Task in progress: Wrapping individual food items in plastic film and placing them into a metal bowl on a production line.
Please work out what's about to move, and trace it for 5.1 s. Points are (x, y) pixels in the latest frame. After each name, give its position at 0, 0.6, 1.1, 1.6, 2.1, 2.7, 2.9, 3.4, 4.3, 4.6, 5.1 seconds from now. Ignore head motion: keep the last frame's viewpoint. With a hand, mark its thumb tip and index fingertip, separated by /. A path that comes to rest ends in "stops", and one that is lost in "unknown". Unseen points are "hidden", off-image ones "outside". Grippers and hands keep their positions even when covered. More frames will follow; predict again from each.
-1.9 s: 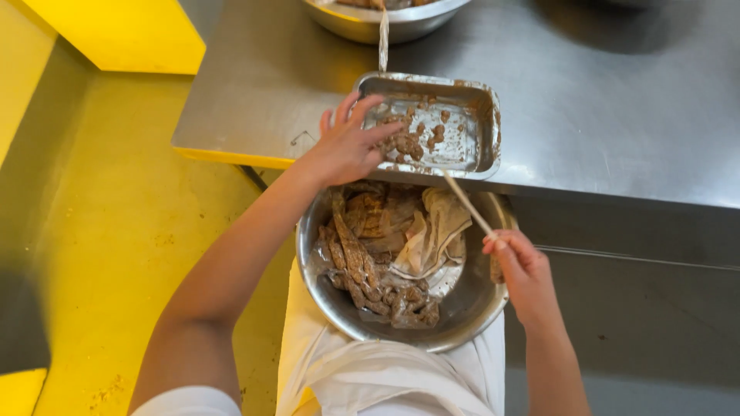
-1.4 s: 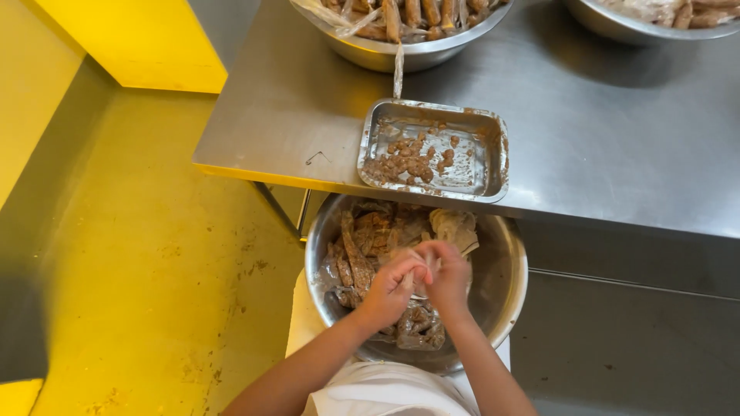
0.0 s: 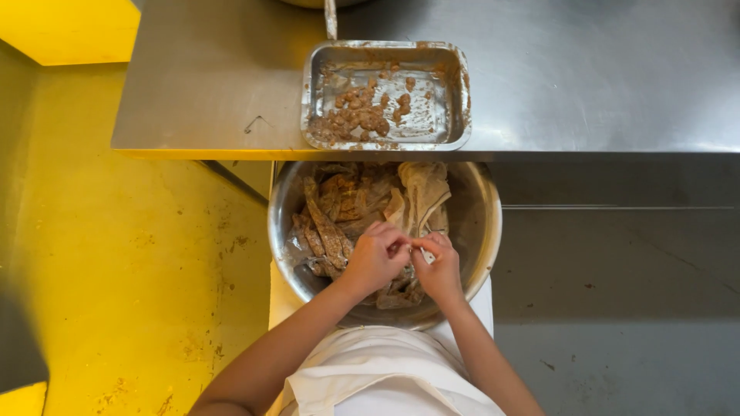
stained white cloth: (421, 196) (443, 214) (427, 223) (407, 219) stops
brown food stick in plastic film: (416, 252) (450, 256) (435, 240) hidden hidden hidden hidden hidden hidden hidden hidden
brown food stick in plastic film: hidden hidden hidden hidden (411, 240) (394, 270) (396, 278) (402, 277) (489, 255) (439, 258) (384, 227)
left hand: (406, 249)/(407, 247) (438, 233)/(435, 217) (434, 207)/(433, 200) (332, 116)/(332, 89) (407, 262)/(406, 229) (393, 196)/(400, 212) (382, 189)/(391, 209) (391, 261)/(398, 239) (336, 147)/(367, 107) (350, 188)/(369, 145) (382, 233)/(386, 221)
right hand: (413, 251)/(407, 244) (456, 234)/(448, 238) (433, 229)/(431, 224) (395, 288)/(381, 278) (425, 230)/(427, 221) (406, 234)/(400, 243) (406, 251)/(399, 257) (396, 259)/(386, 265) (497, 237)/(477, 251) (435, 252)/(428, 257) (387, 228)/(389, 235)

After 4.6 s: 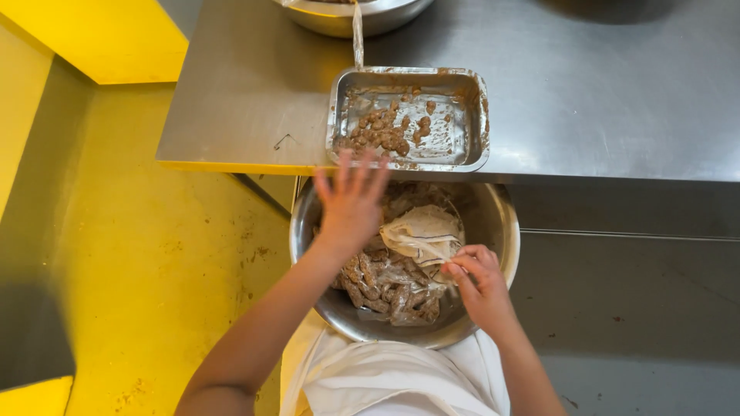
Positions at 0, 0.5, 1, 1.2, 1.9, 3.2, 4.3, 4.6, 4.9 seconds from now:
stained white cloth: (423, 235) (423, 235) (423, 235) (423, 235) (423, 235) (423, 235) (423, 235) (436, 233) (439, 242)
brown food stick in plastic film: (456, 273) (402, 240) (376, 279) (359, 288) (418, 236) (416, 275) (432, 289) (438, 289) (447, 273)
left hand: (370, 201)/(390, 160) (399, 245)/(404, 234) (374, 252)/(379, 266) (345, 213)/(346, 218) (314, 179)/(319, 176) (409, 272)/(412, 265) (428, 276)/(431, 272) (399, 241)/(404, 234) (446, 234)/(444, 226)
right hand: (451, 267)/(444, 271) (404, 241)/(407, 248) (390, 254)/(391, 256) (371, 270)/(370, 274) (446, 230)/(443, 226) (422, 266)/(420, 266) (426, 276)/(421, 279) (442, 260)/(434, 263) (443, 253)/(438, 254)

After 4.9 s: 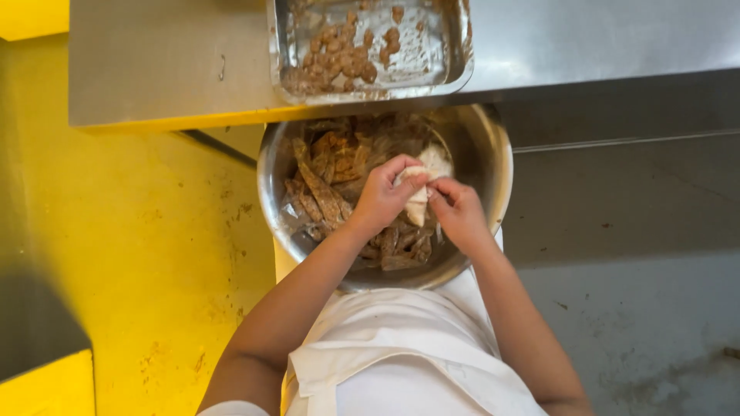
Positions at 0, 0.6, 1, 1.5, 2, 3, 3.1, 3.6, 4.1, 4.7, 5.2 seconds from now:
stained white cloth: (421, 185) (422, 185) (396, 188) stops
brown food stick in plastic film: hidden hidden hidden (412, 184) (397, 229) (460, 204) (431, 198) (382, 205) (383, 227) (399, 240) (440, 222)
left hand: (429, 173)/(427, 164) (403, 217)/(407, 208) (379, 139)/(390, 123) (413, 175)/(412, 175) (339, 132)/(352, 121) (312, 156)/(303, 112) (359, 206)/(342, 160) (369, 188)/(375, 193) (374, 215)/(375, 218) (395, 223)/(398, 219) (436, 185)/(436, 183)
right hand: (429, 193)/(423, 194) (414, 239)/(412, 236) (413, 251)/(416, 258) (418, 178)/(404, 176) (403, 200)/(393, 211) (466, 194)/(461, 198) (426, 195)/(425, 198) (381, 197)/(384, 193) (385, 213)/(382, 207) (401, 226)/(402, 220) (439, 195)/(431, 194)

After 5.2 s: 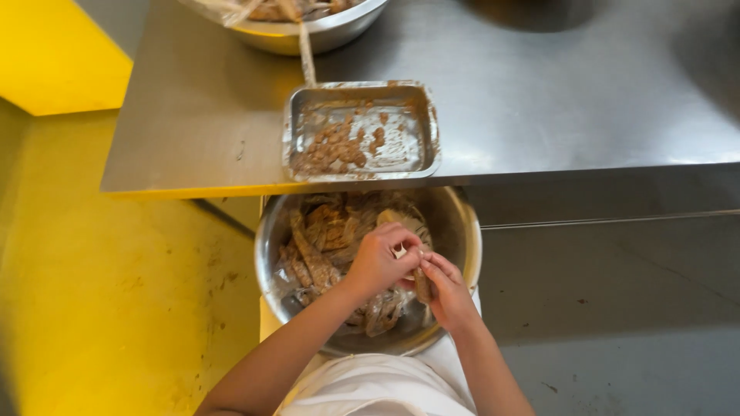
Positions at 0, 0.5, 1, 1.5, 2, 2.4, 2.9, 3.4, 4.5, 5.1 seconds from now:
stained white cloth: (400, 224) (427, 263) (385, 245) stops
brown food stick in plastic film: (422, 283) (435, 277) (443, 243) hidden hidden hidden hidden hidden hidden hidden
brown food stick in plastic film: hidden hidden hidden hidden (382, 279) (367, 285) (379, 280) (415, 277) (355, 251) (382, 284)
left hand: (418, 250)/(418, 248) (433, 251)/(428, 250) (442, 252)/(435, 207) (314, 116)/(302, 60) (378, 276)/(378, 285) (341, 197)/(346, 204) (363, 259)/(380, 242) (376, 260)/(377, 254) (368, 259)/(381, 272) (377, 271)/(377, 266)
right hand: (420, 260)/(414, 259) (435, 262)/(427, 261) (458, 238)/(448, 229) (391, 270)/(379, 265) (388, 259)/(381, 264) (377, 257)/(373, 262) (379, 261)/(372, 268) (415, 283)/(412, 294) (377, 239)/(373, 239) (384, 270)/(380, 266)

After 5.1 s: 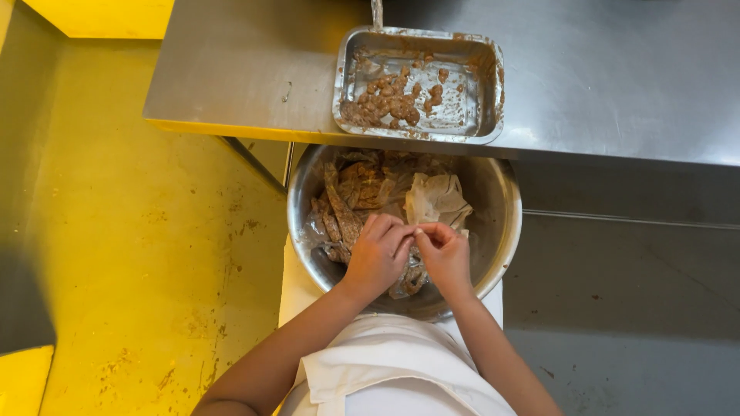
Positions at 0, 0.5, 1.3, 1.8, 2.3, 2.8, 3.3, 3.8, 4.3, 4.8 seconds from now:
stained white cloth: (437, 201) (437, 201) (469, 235) (454, 212) stops
brown food stick in plastic film: (414, 248) (413, 257) (473, 237) (479, 230) hidden hidden hidden hidden hidden hidden
brown food stick in plastic film: hidden hidden hidden hidden hidden (414, 204) (405, 236) (409, 251) (524, 255) (417, 228)
left hand: (412, 235)/(413, 230) (410, 251)/(408, 243) (473, 232)/(473, 209) (479, 202)/(476, 166) unknown
right hand: (416, 235)/(413, 231) (414, 246)/(419, 238) (476, 234)/(471, 242) (490, 219)/(481, 217) (393, 208)/(385, 196) (424, 182)/(415, 169) (408, 226)/(399, 231) (410, 234)/(413, 246) (533, 231)/(517, 242) (406, 213)/(411, 209)

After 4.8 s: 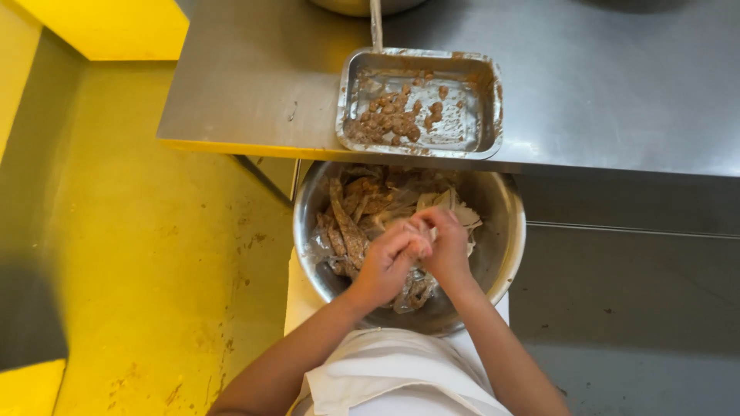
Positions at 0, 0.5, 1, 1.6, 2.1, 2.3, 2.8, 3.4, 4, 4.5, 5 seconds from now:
stained white cloth: (452, 213) (452, 213) (452, 213) (452, 213) (472, 233) (491, 226) (453, 220) stops
brown food stick in plastic film: (423, 238) (423, 246) (416, 267) (452, 268) (469, 267) (480, 256) hidden hidden hidden hidden hidden
brown food stick in plastic film: hidden hidden hidden hidden hidden hidden hidden (383, 215) (399, 258) (415, 258) (523, 264)
left hand: (422, 238)/(430, 244) (415, 235)/(419, 230) (415, 253)/(414, 250) (451, 226)/(451, 218) (480, 243)/(475, 243) (488, 224)/(486, 218) (400, 117)/(404, 87) (388, 186)/(388, 202) (362, 172)/(368, 178) (408, 245)/(407, 237) (379, 141)/(403, 119)
right hand: (412, 224)/(417, 220) (423, 241)/(423, 235) (424, 253)/(427, 243) (460, 249)/(452, 247) (474, 256)/(469, 261) (480, 249)/(473, 248) (399, 211)/(398, 216) (399, 195)/(396, 196) (402, 238)/(392, 243) (415, 245)/(411, 250) (528, 238)/(509, 247)

